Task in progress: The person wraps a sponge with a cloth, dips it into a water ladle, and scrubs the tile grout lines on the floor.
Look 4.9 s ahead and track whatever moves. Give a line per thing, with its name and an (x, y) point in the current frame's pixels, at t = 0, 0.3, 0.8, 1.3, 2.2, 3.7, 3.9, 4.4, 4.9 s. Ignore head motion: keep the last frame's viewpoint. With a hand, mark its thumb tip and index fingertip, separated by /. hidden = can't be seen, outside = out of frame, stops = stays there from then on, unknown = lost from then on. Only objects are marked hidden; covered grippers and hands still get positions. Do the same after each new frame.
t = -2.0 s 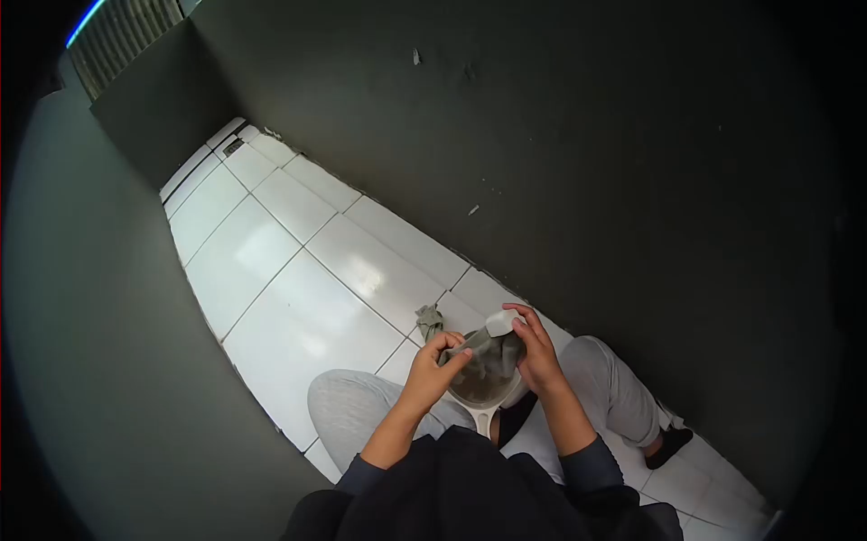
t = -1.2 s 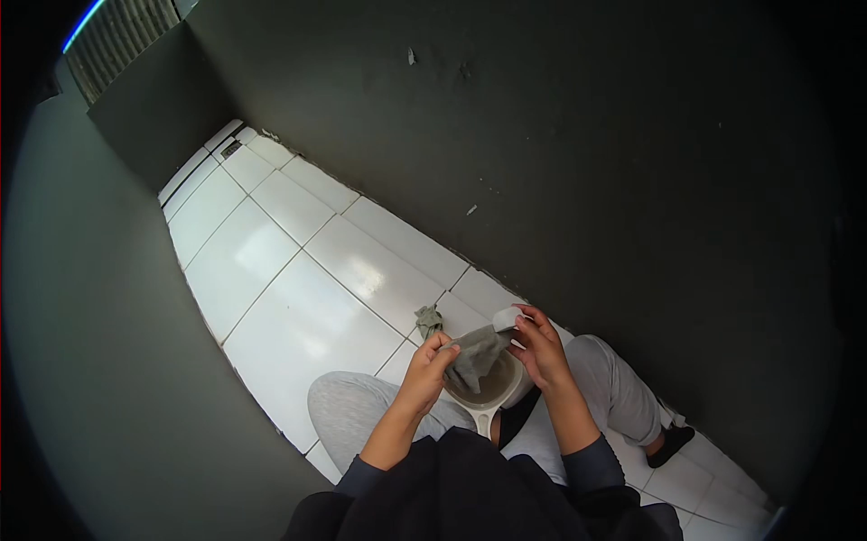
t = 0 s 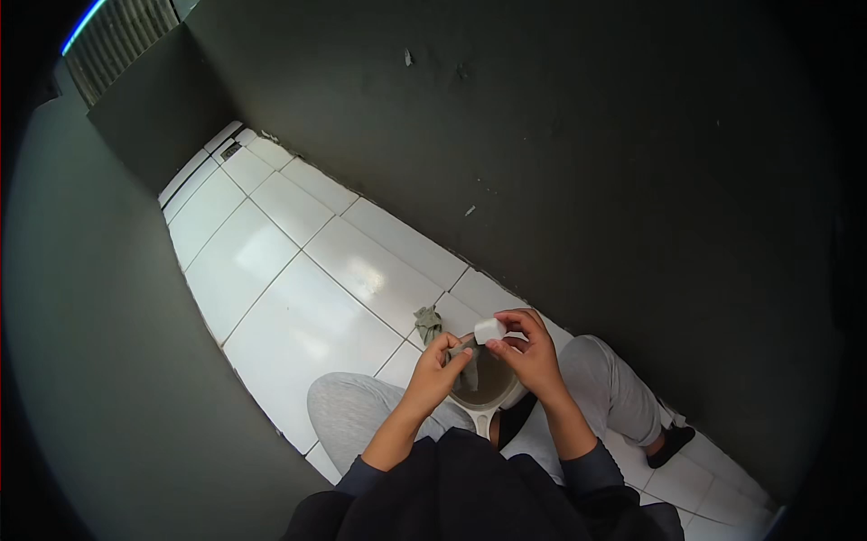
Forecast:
white sponge block: (489, 330) (481, 333) (469, 336) (465, 334) (469, 328) (502, 336) (505, 331) (498, 330) (485, 332)
thin grey cloth: (467, 360) (464, 351) (473, 350) (483, 350) (479, 350) (498, 361) (498, 355) (494, 345) (490, 347)
left hand: (469, 350)/(464, 353) (477, 350)/(465, 353) (468, 348)/(448, 351) (466, 347)/(449, 348) (471, 342)/(455, 341) (479, 361)/(480, 343) (481, 355)/(477, 350) (483, 352)/(481, 346) (483, 353)/(477, 341)
right hand: (487, 345)/(496, 317) (479, 351)/(487, 321) (499, 335)/(510, 296) (502, 330)/(503, 320) (484, 343)/(488, 322) (508, 342)/(511, 326) (506, 341)/(517, 322) (495, 345)/(513, 323) (490, 354)/(497, 333)

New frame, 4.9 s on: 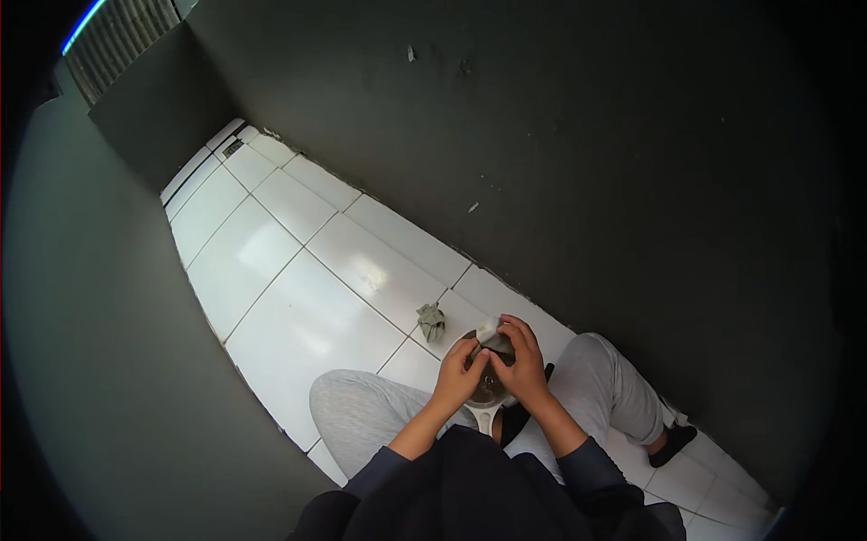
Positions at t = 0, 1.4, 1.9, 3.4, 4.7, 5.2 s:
white sponge block: (488, 330) (487, 354) (485, 356) (476, 320) hidden hidden
thin grey cloth: (493, 345) (474, 360) (474, 366) (481, 342) hidden hidden
white plastic water ladle: (486, 375) (486, 375) (486, 375) (486, 375) (429, 315) (391, 270)
left hand: (486, 351)/(480, 339) (482, 370)/(481, 338) (478, 372)/(477, 342) (397, 352)/(380, 325) (321, 396)/(304, 376) (318, 397)/(300, 378)
right hand: (493, 351)/(500, 330) (470, 371)/(471, 337) (470, 366)/(473, 351) (486, 325)/(476, 308) (434, 284)/(440, 273) (387, 240)/(391, 230)

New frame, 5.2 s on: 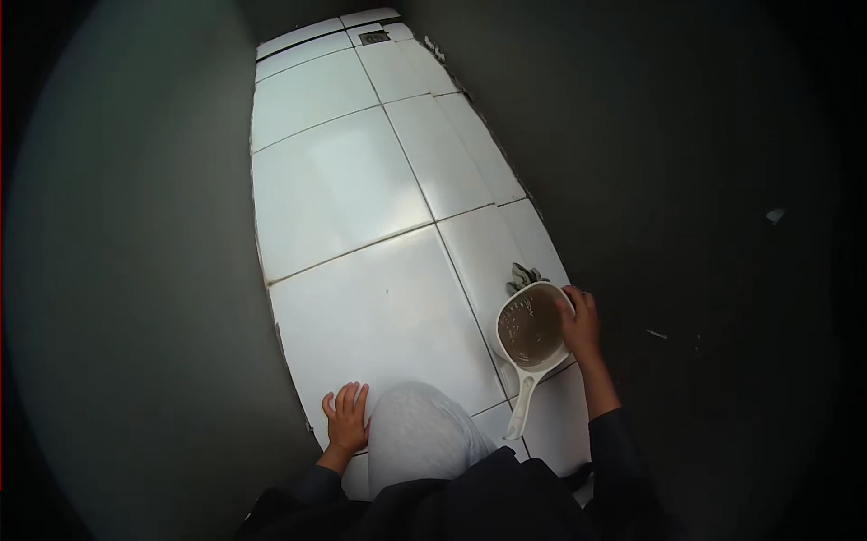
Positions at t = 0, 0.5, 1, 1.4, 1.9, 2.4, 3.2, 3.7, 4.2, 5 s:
white sponge block: hidden hidden hidden (543, 249) (461, 215) (465, 208) (474, 205) (443, 216) (466, 207) hidden
thin grey cloth: hidden hidden (536, 331) (558, 251) (471, 213) (474, 207) (482, 205) (451, 216) (473, 207) (471, 206)
left hand: (373, 413)/(363, 385) (353, 398)/(355, 375) (351, 230)/(333, 211) (404, 183)/(404, 170) (481, 280)/(475, 291) (470, 282)/(468, 293) (474, 278)/(468, 290) (474, 279)/(469, 292) (466, 283)/(461, 295) (474, 282)/(467, 294)
right hand: (558, 301)/(564, 289) (569, 297)/(575, 285) (530, 340)/(539, 316) (549, 254)/(549, 237) (461, 222)/(468, 208) (470, 211)/(472, 196) (472, 213)/(478, 201) (446, 224)/(453, 211) (469, 215)/(473, 201) (467, 213)/(472, 201)

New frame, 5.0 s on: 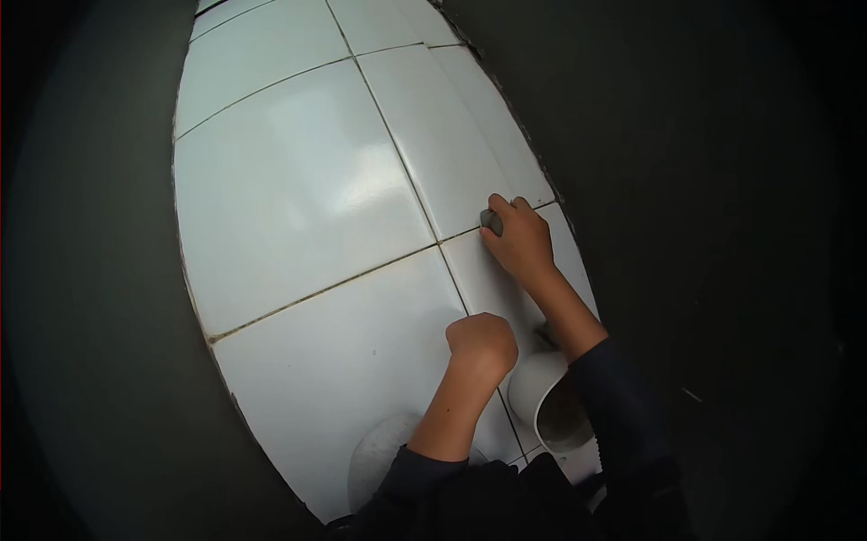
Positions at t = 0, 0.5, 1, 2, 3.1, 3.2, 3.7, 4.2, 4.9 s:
thin grey cloth: (492, 220) (463, 235) (484, 226) (502, 219) (500, 219) (514, 214) (516, 209) (517, 212) (507, 214)
left hand: (499, 342)/(486, 353) (503, 340)/(493, 350) (504, 341)/(495, 351) (520, 340)/(508, 351) (519, 341)/(506, 354) (514, 342)/(501, 354) (522, 342)/(509, 353) (516, 344)/(503, 356) (513, 343)/(503, 353)
right hand: (486, 231)/(493, 212) (463, 244)/(469, 222) (478, 239)/(485, 217) (497, 230)/(501, 210) (504, 227)/(498, 205) (510, 224)/(504, 203) (506, 220)/(514, 198) (506, 223)/(519, 206) (497, 227)/(508, 208)

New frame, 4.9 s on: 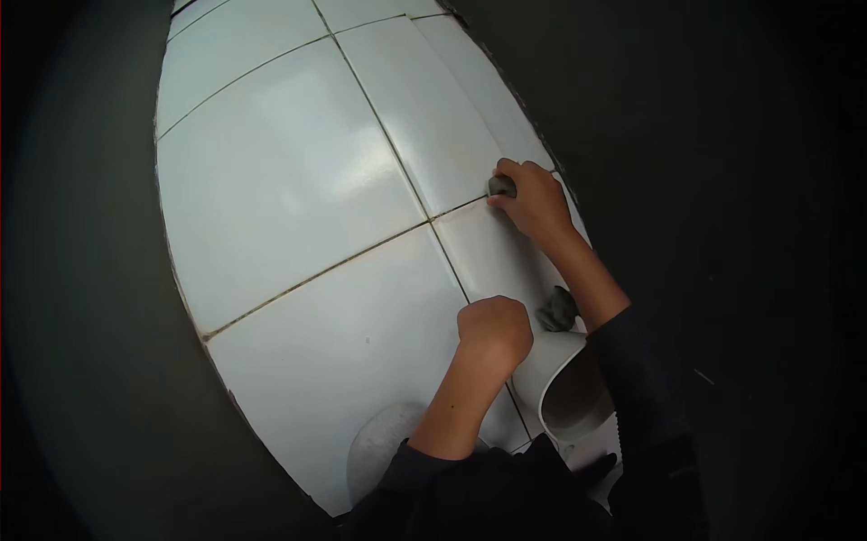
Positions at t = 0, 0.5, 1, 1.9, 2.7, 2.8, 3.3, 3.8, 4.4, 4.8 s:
white sponge block: hidden hidden hidden hidden hidden hidden hidden hidden (592, 176) (646, 299)
thin grey cloth: (503, 185) (513, 178) (556, 174) (477, 194) (523, 176) (493, 185) (469, 199) (464, 201) (606, 205) (644, 344)
left hand: (515, 325)/(504, 336) (518, 325)/(506, 337) (519, 325)/(507, 337) (510, 328)/(500, 340) (504, 329)/(496, 340) (505, 328)/(498, 339) (506, 329)/(497, 339) (507, 329)/(497, 339) (502, 325)/(492, 337) (500, 313)/(485, 323)
right hand: (493, 200)/(503, 180) (507, 192)/(515, 174) (542, 182)/(550, 162) (469, 209)/(478, 188) (511, 186)/(516, 168) (485, 198)/(491, 178) (462, 214)/(468, 194) (458, 217)/(464, 192) (596, 182)/(594, 170) (668, 308)/(656, 271)

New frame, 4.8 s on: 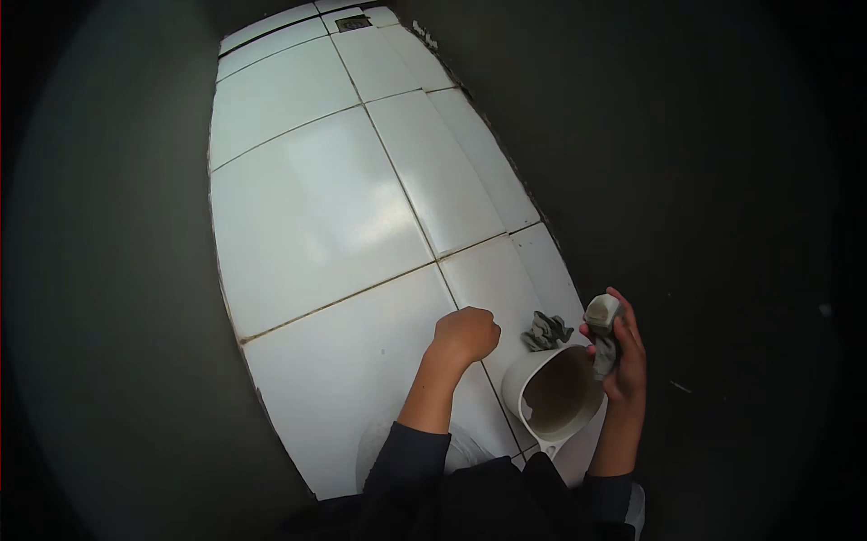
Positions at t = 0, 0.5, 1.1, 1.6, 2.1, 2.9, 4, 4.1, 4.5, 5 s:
white sponge block: (601, 310) (560, 390) (559, 391) (569, 393) (621, 453) (662, 501) (657, 497) stops
thin grey cloth: (603, 346) (572, 396) (567, 398) (574, 408) (624, 474) (647, 520) (643, 515) stops
left hand: (488, 329)/(478, 340) (391, 364)/(393, 355) (381, 367)/(376, 344) (381, 365)/(377, 343) (399, 345)/(393, 335) (632, 532)/(638, 525) (627, 525)/(631, 518) stops
right hand: (618, 314)/(611, 289) (557, 405)/(569, 377) (560, 404)/(573, 376) (564, 412)/(576, 384) (635, 460)/(632, 436) (668, 506)/(662, 502) (665, 499)/(653, 502) (664, 498)/(653, 501) (663, 501)/(654, 496) (659, 502)/(648, 491)

